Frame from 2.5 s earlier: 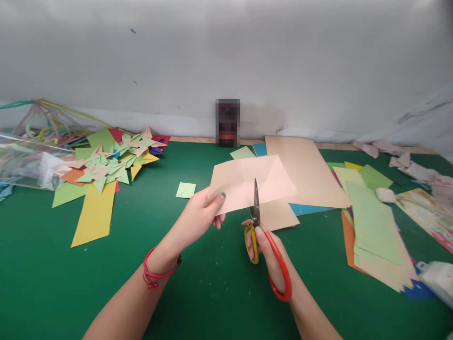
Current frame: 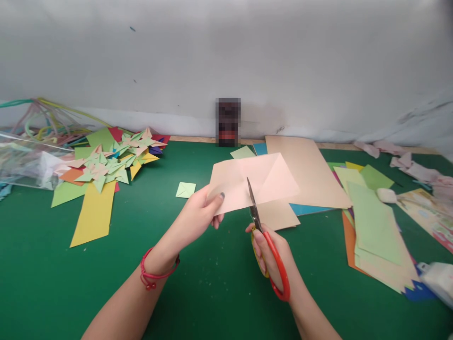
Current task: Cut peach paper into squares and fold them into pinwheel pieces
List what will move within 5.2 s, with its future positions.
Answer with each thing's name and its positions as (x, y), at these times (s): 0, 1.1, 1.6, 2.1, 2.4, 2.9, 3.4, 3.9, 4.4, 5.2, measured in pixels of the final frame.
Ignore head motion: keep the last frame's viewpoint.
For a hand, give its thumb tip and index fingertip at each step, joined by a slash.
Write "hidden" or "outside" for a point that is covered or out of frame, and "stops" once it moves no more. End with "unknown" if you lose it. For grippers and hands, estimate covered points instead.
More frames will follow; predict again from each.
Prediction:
scissors with red and yellow handles: hidden (257, 226) (257, 228) (261, 229) (262, 228) (264, 230) (264, 229) (264, 231) (264, 232) (260, 225)
peach paper piece: (239, 183) (235, 181) (236, 184) (238, 200) (237, 200) (239, 201) (238, 201) (237, 201) (238, 202) (234, 200)
left hand: (226, 196)/(223, 211) (223, 196)/(221, 217) (223, 197)/(219, 219) (229, 212)/(226, 239) (230, 213)/(225, 239) (232, 212)/(227, 239) (231, 212)/(225, 239) (230, 212)/(223, 240) (229, 213)/(222, 240) (221, 198)/(225, 205)

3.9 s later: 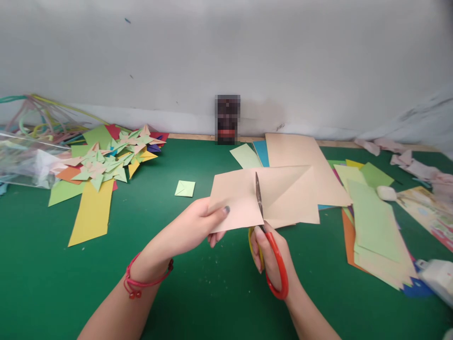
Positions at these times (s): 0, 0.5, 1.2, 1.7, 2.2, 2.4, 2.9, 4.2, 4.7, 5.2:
scissors with red and yellow handles: (264, 230) (264, 230) (259, 224) (260, 224) (264, 224) (262, 205) (263, 204) (260, 204) (259, 209) (272, 219)
peach paper piece: (237, 199) (238, 200) (234, 198) (235, 209) (235, 212) (241, 219) (244, 222) (241, 222) (239, 224) (231, 209)
creased peach paper square: hidden hidden (276, 183) (283, 200) (282, 199) (282, 199) (279, 197) (270, 197) (253, 202) (253, 202)
left hand: (230, 210)/(222, 239) (229, 212)/(222, 239) (221, 196)/(224, 203) (224, 205)/(228, 216) (223, 206)/(226, 214) (229, 213)/(231, 224) (231, 215)/(232, 231) (227, 215)/(228, 231) (224, 217)/(225, 230) (221, 206)/(226, 210)
right hand: (254, 227)/(247, 232) (253, 229)/(250, 237) (250, 228)/(246, 222) (251, 228)/(244, 225) (245, 229)/(243, 226) (255, 224)/(246, 233) (256, 228)/(244, 235) (253, 231)/(255, 251) (254, 229)/(252, 240) (259, 219)/(256, 221)

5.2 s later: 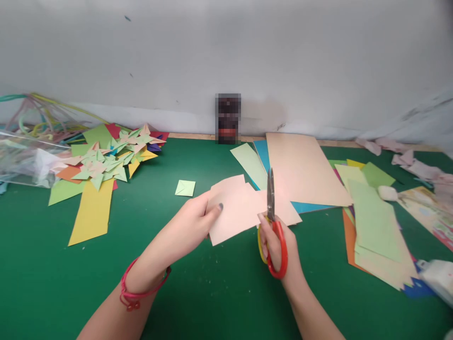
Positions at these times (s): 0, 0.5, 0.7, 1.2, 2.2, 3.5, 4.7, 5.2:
scissors with red and yellow handles: (272, 219) (285, 202) (289, 200) (277, 198) (278, 173) (283, 175) stops
peach paper piece: (231, 209) (226, 199) (226, 199) (227, 199) (239, 204) (236, 203) (237, 199) (250, 207)
left hand: (221, 206)/(226, 210) (218, 199)/(219, 205) (217, 200)/(222, 204) (217, 200)/(223, 201) (229, 205)/(234, 206) (221, 204)/(225, 203) (227, 209)/(232, 204) (235, 214)/(242, 206)
right hand: (260, 219)/(256, 221) (283, 211)/(293, 199) (287, 209)/(298, 197) (280, 212)/(286, 195) (286, 176)/(280, 172) (252, 206)/(248, 210) (257, 206)/(251, 201) (249, 212)/(252, 199)

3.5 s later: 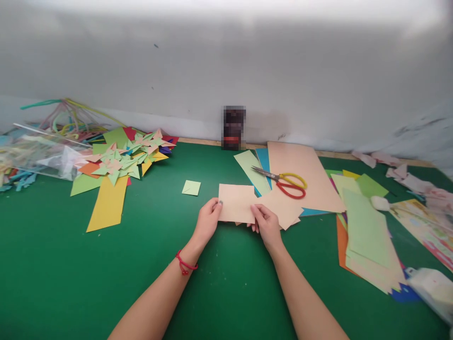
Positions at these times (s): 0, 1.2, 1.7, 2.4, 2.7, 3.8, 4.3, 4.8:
peach paper piece: (237, 203) (239, 199) (250, 207) (252, 207) (249, 209) (244, 211) stops
left hand: (224, 203)/(227, 203) (229, 206)/(234, 203) (236, 213)/(243, 206) (241, 213)/(243, 214) (241, 214)/(239, 203) (237, 210)/(231, 214) (235, 207)/(235, 211) (235, 206)/(234, 214)
right hand: (252, 206)/(248, 210) (256, 206)/(252, 202) (249, 211)/(253, 200) (245, 210)/(246, 212) (246, 209)/(249, 206) (242, 212)/(245, 211) (243, 211)/(244, 213) (246, 209)/(246, 208)

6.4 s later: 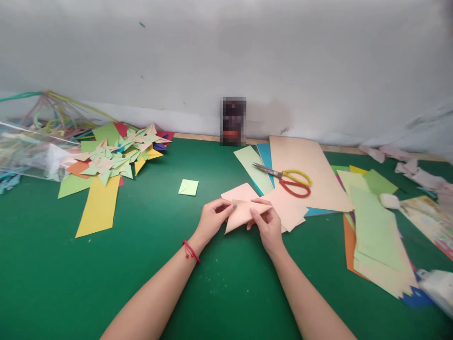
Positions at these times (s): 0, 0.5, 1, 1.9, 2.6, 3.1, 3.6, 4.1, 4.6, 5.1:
peach paper piece: (243, 213) (239, 207) (237, 205) stops
left hand: (235, 206)/(235, 209) (235, 198)/(236, 202) (233, 194)/(234, 200) (235, 196)/(233, 203) (234, 195)/(233, 201) (233, 195)/(233, 202) (234, 196)/(235, 201) (233, 197)/(235, 200) (231, 193)/(231, 196) (231, 193)/(232, 196)
right hand: (252, 208)/(253, 202) (252, 198)/(249, 199) (246, 195)/(245, 200) (245, 198)/(244, 201) (245, 197)/(244, 200) (245, 198)/(244, 200) stops

